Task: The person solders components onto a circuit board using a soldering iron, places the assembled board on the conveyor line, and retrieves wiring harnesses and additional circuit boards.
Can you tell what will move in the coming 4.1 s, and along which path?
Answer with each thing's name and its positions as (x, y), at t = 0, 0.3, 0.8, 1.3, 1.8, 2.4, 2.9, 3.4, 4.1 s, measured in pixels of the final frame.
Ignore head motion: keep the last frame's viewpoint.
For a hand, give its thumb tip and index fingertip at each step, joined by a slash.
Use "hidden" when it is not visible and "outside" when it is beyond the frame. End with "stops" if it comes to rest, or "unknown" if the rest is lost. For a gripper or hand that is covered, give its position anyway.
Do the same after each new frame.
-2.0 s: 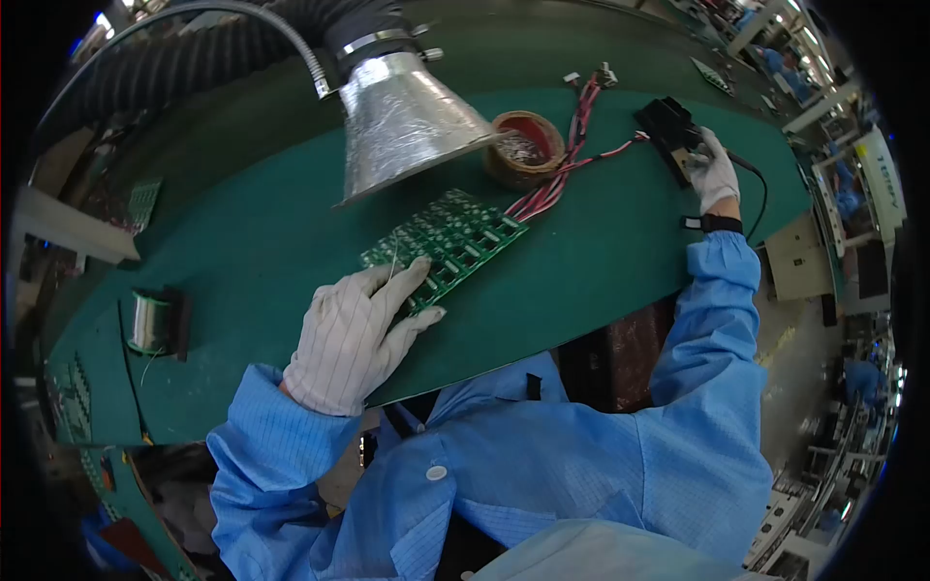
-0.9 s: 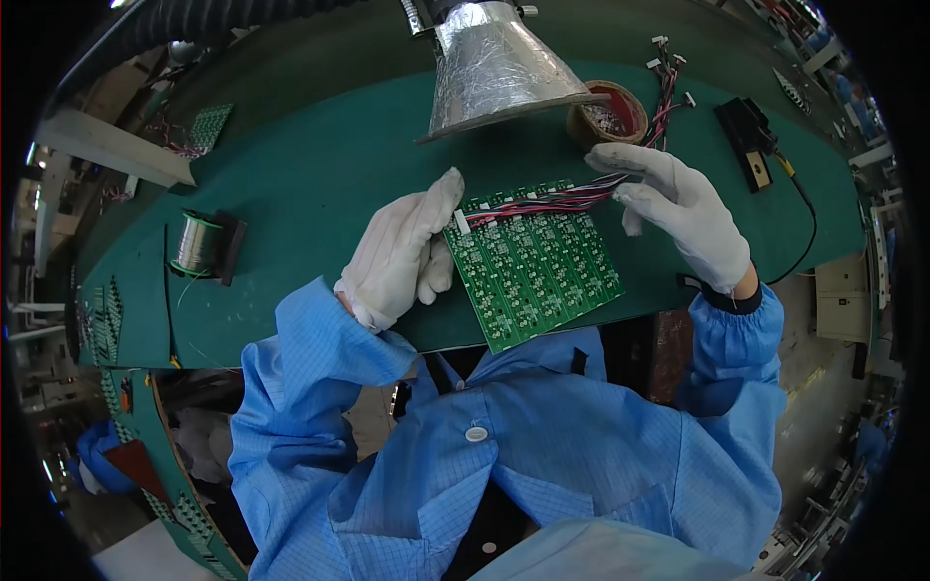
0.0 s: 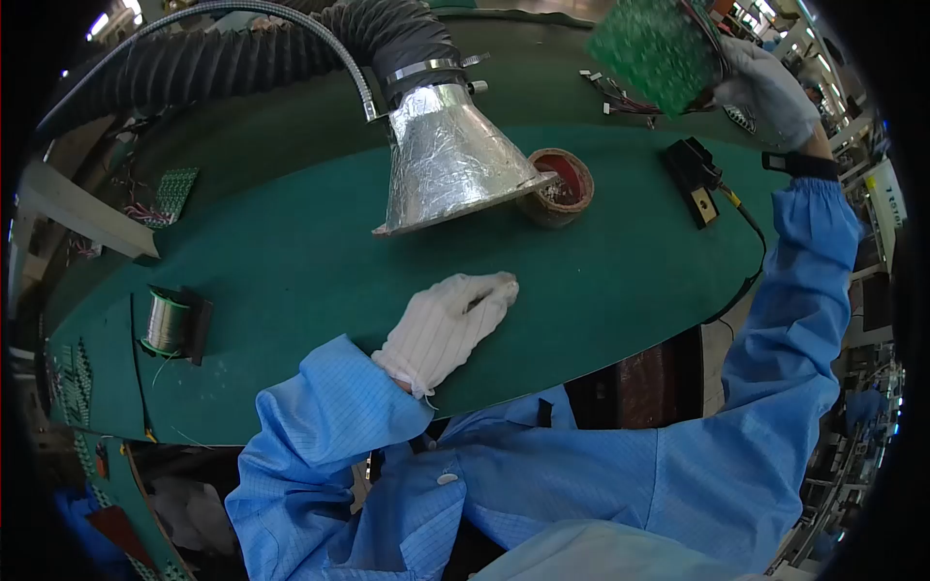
green circuit board with wire harness: (654, 51) hidden hidden hidden hidden hidden (498, 72) stops
green circuit board with wire harness: (173, 193) (173, 193) (173, 193) (173, 193) (173, 193) (184, 179) (197, 163) (197, 159) (232, 199)
thin strand of solder wire: hidden hidden hidden hidden (385, 241) hidden hidden hidden (164, 213)
left hand: (503, 295)/(503, 280) (490, 301)/(496, 281) (483, 318)/(508, 292) (485, 318)/(512, 296) (405, 258)/(394, 268) (205, 200)/(181, 211) (198, 172)/(192, 179) (206, 182)/(199, 189) (190, 201)/(188, 193)
right hand: (724, 50)/(703, 51) outside (492, 84)/(494, 68) (479, 83)/(501, 70) (504, 75)/(505, 74) (510, 371)/(515, 333) (518, 343)/(518, 326) (522, 335)/(520, 321) (519, 341)/(516, 330)

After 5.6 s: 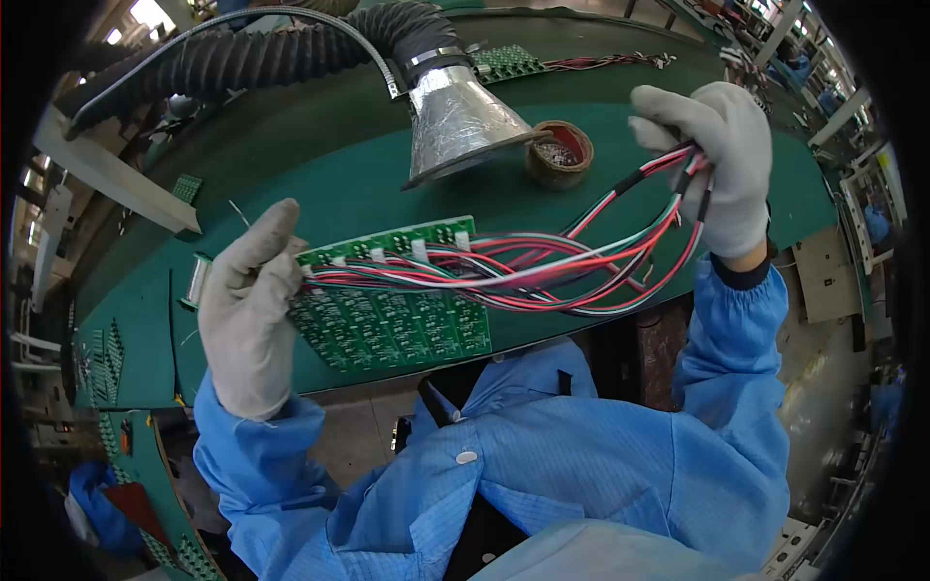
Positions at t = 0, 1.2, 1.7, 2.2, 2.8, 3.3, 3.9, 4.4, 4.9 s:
green circuit board with wire harness: (392, 298) (389, 306) (398, 292) (434, 315) (444, 321) (447, 324) (446, 318) (445, 327) (437, 321)
thin strand of solder wire: (240, 215) (288, 286) (320, 266) hidden hidden (381, 271) (379, 271) (376, 268) (374, 265)
left hand: (274, 271)/(278, 216) (312, 356)/(330, 286) (349, 295)/(348, 280) (397, 303)/(402, 266) (396, 301)/(404, 274) (406, 309)/(409, 267) (402, 290)/(408, 285) (386, 267)/(406, 297) (405, 279)/(399, 282)
right hand: (645, 137)/(640, 103) (507, 279)/(462, 234) (488, 301)/(466, 223) (512, 254)/(499, 233) (511, 254)/(499, 235) (499, 283)/(472, 273) (479, 291)/(452, 265) (480, 298)/(444, 283) (500, 281)/(458, 272)

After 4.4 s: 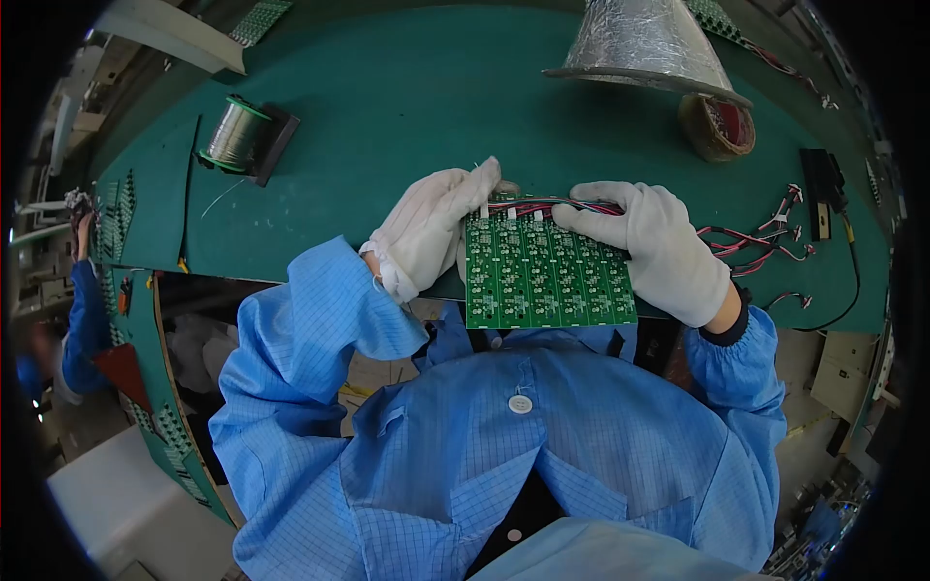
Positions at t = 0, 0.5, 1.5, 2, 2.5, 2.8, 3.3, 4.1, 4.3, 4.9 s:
green circuit board with wire harness: (546, 267) (541, 258) (552, 246) (688, 192) (629, 183) (629, 183) (629, 183) (630, 182) (614, 173) (604, 163)
yellow and black soldering iron: (847, 228) (847, 228) (847, 228) (847, 228) (847, 228) (852, 246) (827, 277) (747, 259) (731, 244) (751, 282)
thin strand of solder wire: (479, 161) (477, 156) (487, 151) (494, 147) (460, 162) hidden hidden (577, 180) (584, 217) (639, 199)
left hand: (494, 164)/(497, 205) (522, 191)/(496, 186) (486, 198)/(481, 172) (580, 270)/(561, 183) (478, 174)/(457, 89) (598, 225)/(595, 200) (560, 241)/(598, 235) (542, 179)/(545, 168) (581, 197)/(569, 183) (622, 199)/(606, 199)
right hand: (595, 246)/(563, 212) (623, 234)/(589, 208) (772, 298)/(783, 294) (856, 212)/(870, 208) (835, 243)/(828, 224) (865, 241)/(854, 223) (828, 284)/(830, 260) (722, 241)/(703, 211) (716, 225)/(691, 189) (710, 251)/(714, 232)

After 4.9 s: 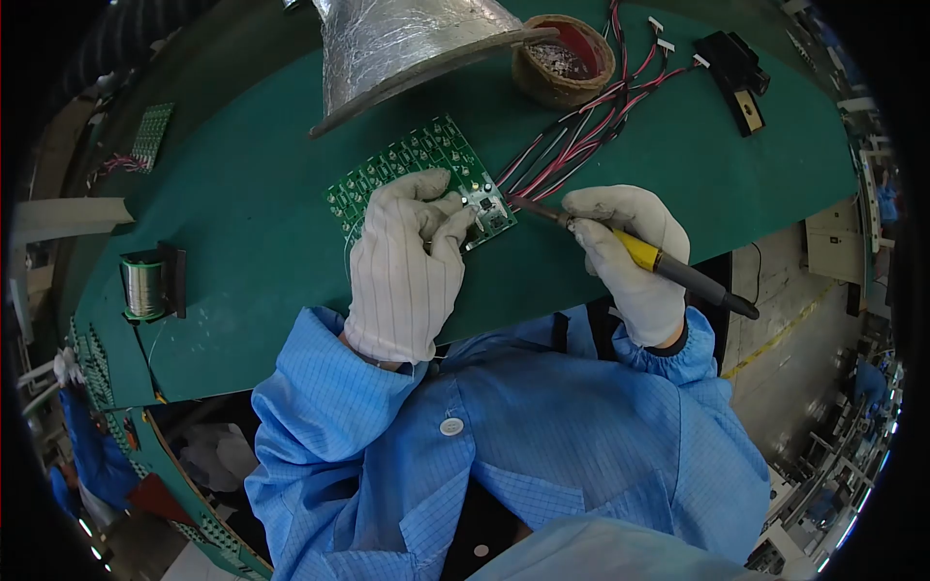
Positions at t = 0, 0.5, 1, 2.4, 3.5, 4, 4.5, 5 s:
yellow and black soldering iron: (639, 253) (624, 246) (622, 245) (633, 256) (586, 264) stops
thin strand of solder wire: (477, 205) (484, 202) (482, 208) (505, 217) hidden hidden hidden hidden
left hand: (458, 213)/(435, 225) (462, 212)/(435, 223) (468, 217)/(443, 223) (477, 212)/(447, 213) (446, 258)/(431, 213) (429, 249)/(449, 201) (435, 252)/(457, 212) (446, 246)/(452, 212)
right hand: (579, 230)/(576, 205) (560, 230)/(559, 210) (559, 227)/(558, 208) (572, 234)/(569, 224) (527, 243)/(526, 224) (540, 241)/(528, 225) (535, 252)/(532, 236) (542, 250)/(532, 237)

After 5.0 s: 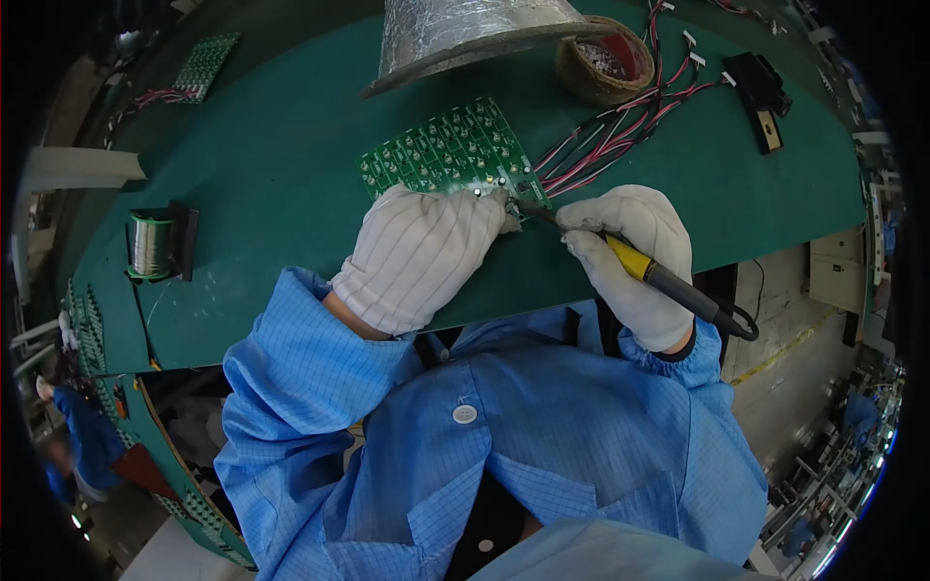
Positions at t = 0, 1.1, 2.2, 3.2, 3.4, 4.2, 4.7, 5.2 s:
yellow and black soldering iron: (632, 259) (648, 268) (600, 275) (601, 271) (603, 273) (610, 279) (611, 285) (684, 265)
thin strand of solder wire: hidden hidden (463, 232) (475, 223) (478, 222) (490, 227) (487, 230) (510, 212)
left hand: (482, 225)/(492, 193) (449, 223)/(440, 194) (456, 248)/(426, 242) (469, 234)/(437, 229) (463, 234)/(431, 237) (468, 243)/(445, 225) (473, 249)/(447, 232) (485, 219)/(492, 212)
right hand: (580, 238)/(574, 223) (586, 250)/(588, 240) (539, 251)/(539, 235) (538, 249)/(538, 232) (540, 250)/(540, 234) (548, 257)/(546, 243) (552, 263)/(548, 251) (624, 226)/(622, 215)

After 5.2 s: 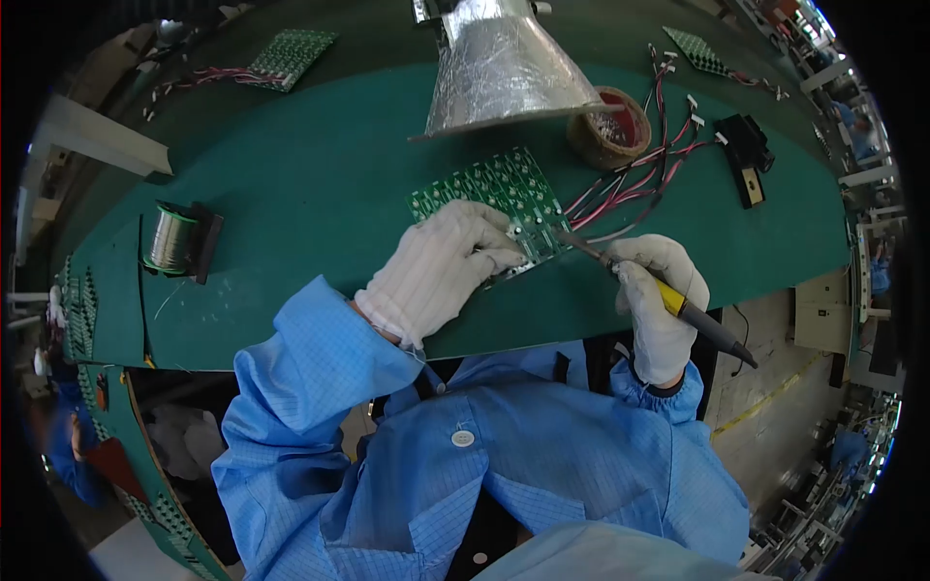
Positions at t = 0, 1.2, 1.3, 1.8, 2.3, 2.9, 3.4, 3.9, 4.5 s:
yellow and black soldering iron: (668, 296) (616, 302) (615, 300) (615, 294) (614, 301) (617, 307) (620, 309) (623, 315) (593, 315)
thin strand of solder wire: (523, 254) (501, 268) (502, 269) (501, 263) (506, 267) (510, 271) (514, 270) (497, 272) (474, 275)
left hand: (502, 258)/(507, 253) (486, 273)/(482, 265) (485, 275)/(483, 268) (485, 276)/(484, 268) (485, 276)/(485, 269) (481, 276)/(490, 273) (494, 277)/(490, 261) (462, 270)/(457, 250) (458, 285)/(452, 276)
right hand: (620, 266)/(618, 257) (562, 287)/(563, 266) (561, 286)/(562, 265) (561, 283)/(560, 267) (562, 288)/(560, 276) (567, 290)/(566, 285) (571, 293)/(571, 286) (576, 301)/(572, 292) (543, 295)/(539, 282)

